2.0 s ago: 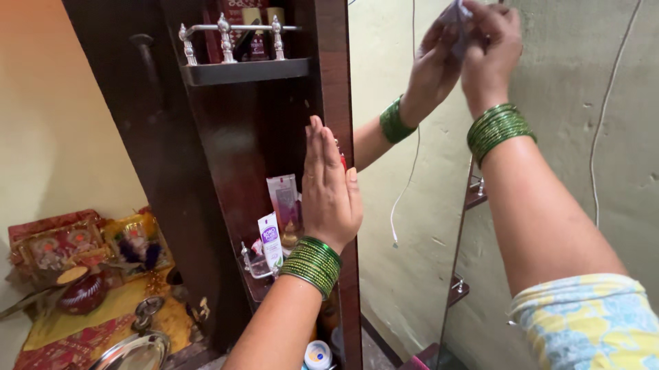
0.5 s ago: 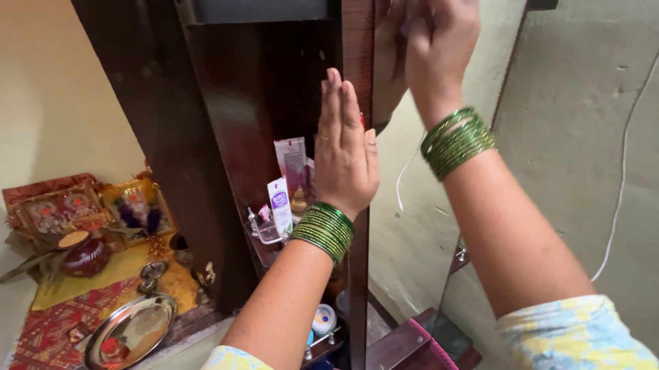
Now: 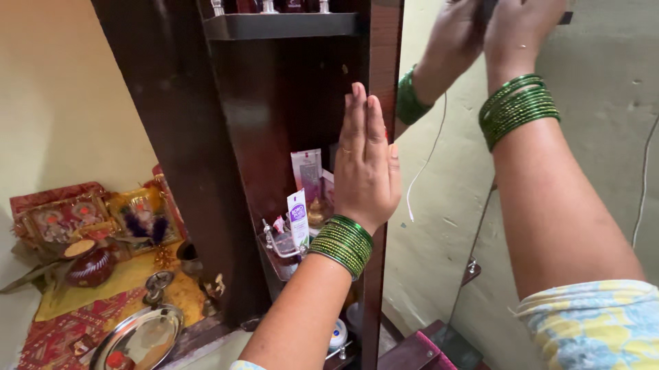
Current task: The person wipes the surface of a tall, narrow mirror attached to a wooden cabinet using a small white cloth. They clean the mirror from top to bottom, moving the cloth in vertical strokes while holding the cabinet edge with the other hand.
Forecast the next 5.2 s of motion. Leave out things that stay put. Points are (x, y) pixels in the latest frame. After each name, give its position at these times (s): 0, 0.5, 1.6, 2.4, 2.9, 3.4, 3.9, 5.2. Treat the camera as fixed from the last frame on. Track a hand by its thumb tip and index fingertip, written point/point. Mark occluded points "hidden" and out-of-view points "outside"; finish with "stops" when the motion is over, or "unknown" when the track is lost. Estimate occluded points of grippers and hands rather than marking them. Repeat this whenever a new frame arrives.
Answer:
small white cloth: hidden (487, 38) (408, 153) hidden hidden (409, 151) outside outside
left hand: (390, 146)/(369, 95) (391, 146)/(368, 96) (384, 143)/(363, 104) (387, 150)/(367, 112) (388, 149)/(364, 107) (390, 143)/(366, 97) (389, 146)/(369, 90) (384, 148)/(363, 95)
right hand: outside (493, 30)/(496, 24) (421, 173)/(406, 150) unknown

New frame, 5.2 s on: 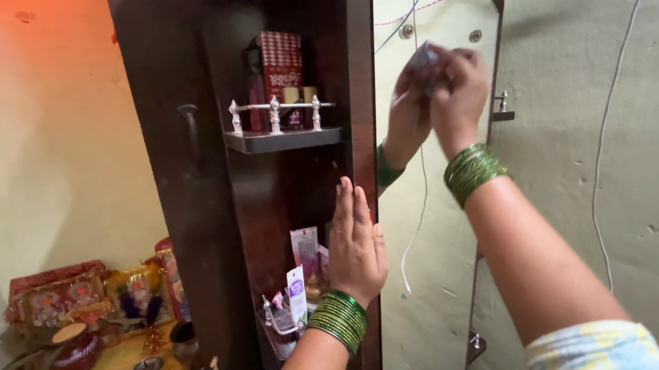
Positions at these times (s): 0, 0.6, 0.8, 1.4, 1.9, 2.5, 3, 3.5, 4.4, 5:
small white cloth: (432, 67) (392, 6) (394, 3) outside (427, 10) (390, 75) (387, 6) (370, 54) (411, 71) (420, 29)
right hand: (444, 79)/(432, 52) (407, 11)/(401, 1) (413, 9)/outside (474, 0)/outside (442, 22)/outside (408, 87)/(392, 62) outside (395, 71)/(372, 50) (425, 82)/(415, 66) (439, 36)/(425, 22)

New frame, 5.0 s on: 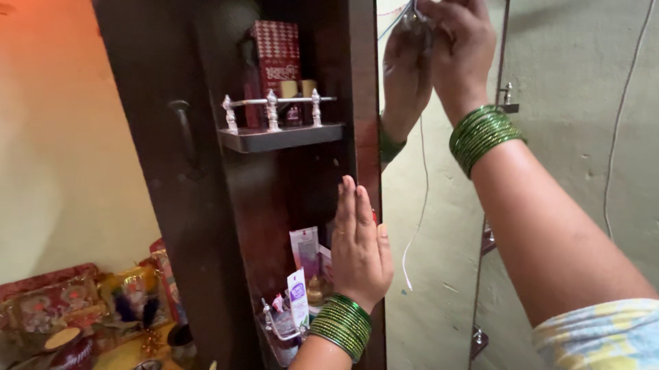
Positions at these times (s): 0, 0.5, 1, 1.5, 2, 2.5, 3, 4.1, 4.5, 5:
small white cloth: (422, 18) (409, 103) (479, 45) (486, 52) (504, 45) (483, 117) (442, 207) (429, 213) (473, 116) (421, 144)
right hand: (442, 26)/(427, 11) (428, 110)/(412, 92) (489, 58)/(479, 32) (495, 46)/(493, 39) (514, 47)/(511, 34) (498, 132)/(487, 105) (456, 217)/(444, 201) (441, 218)/(429, 206) (487, 123)/(476, 101) (438, 157)/(424, 140)

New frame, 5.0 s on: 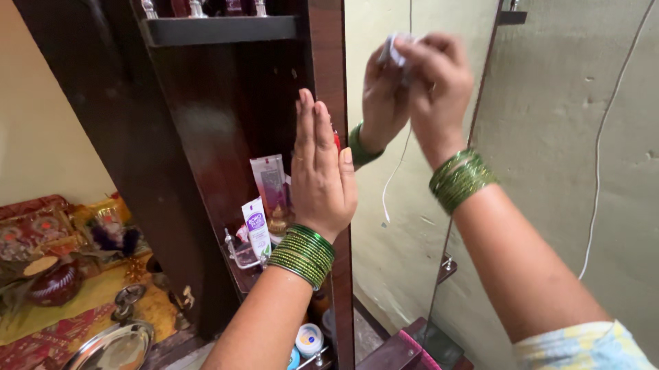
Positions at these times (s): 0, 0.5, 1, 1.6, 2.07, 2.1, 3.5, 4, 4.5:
small white cloth: (399, 52) (372, 211) (379, 96) (359, 73) (371, 168) (372, 175) (392, 61) (369, 166) (369, 249)
left hand: (343, 149)/(316, 100) (338, 152)/(312, 106) (340, 152)/(313, 105) (341, 152)/(311, 101) (344, 151)/(314, 108) (344, 152)/(314, 107) (340, 184)/(312, 144) (340, 185)/(311, 145) (337, 185)/(308, 149)
right hand: (418, 69)/(403, 45) (380, 214)/(365, 212) (396, 107)/(380, 88) (379, 86)/(356, 68) (373, 181)/(359, 177) (373, 189)/(359, 184) (409, 73)/(390, 57) (385, 180)/(369, 169) (376, 262)/(363, 255)

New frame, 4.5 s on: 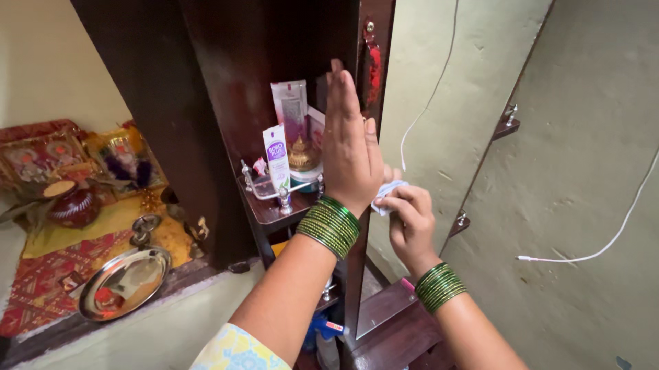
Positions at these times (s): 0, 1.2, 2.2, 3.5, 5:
small white cloth: (388, 196) (462, 3) (398, 210) hidden (392, 233)
right hand: (394, 209)/(382, 201) (478, 17)/(468, 3) (404, 222)/(395, 215) unknown

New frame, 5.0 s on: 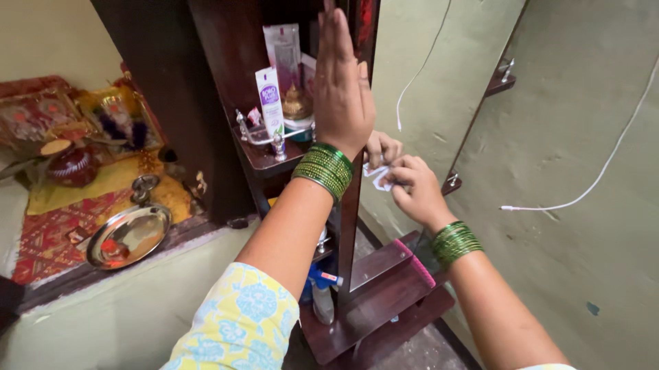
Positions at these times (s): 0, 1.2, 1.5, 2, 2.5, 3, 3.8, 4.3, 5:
small white cloth: (383, 180) (449, 71) (431, 117) (434, 167) outside outside (491, 42) (453, 122) outside
left hand: (356, 68)/(334, 18) (360, 61)/(335, 13) (357, 62)/(333, 15) (360, 68)/(339, 9) (365, 66)/(341, 6) (365, 66)/(341, 8) (362, 63)/(340, 8) (363, 63)/(340, 7) (364, 61)/(341, 3)
right hand: (400, 183)/(388, 176) (454, 85)/(446, 78) (436, 131)/(428, 122) (444, 168)/(437, 161) outside outside (498, 59)/(491, 50) (462, 135)/(454, 126) (498, 4)/outside

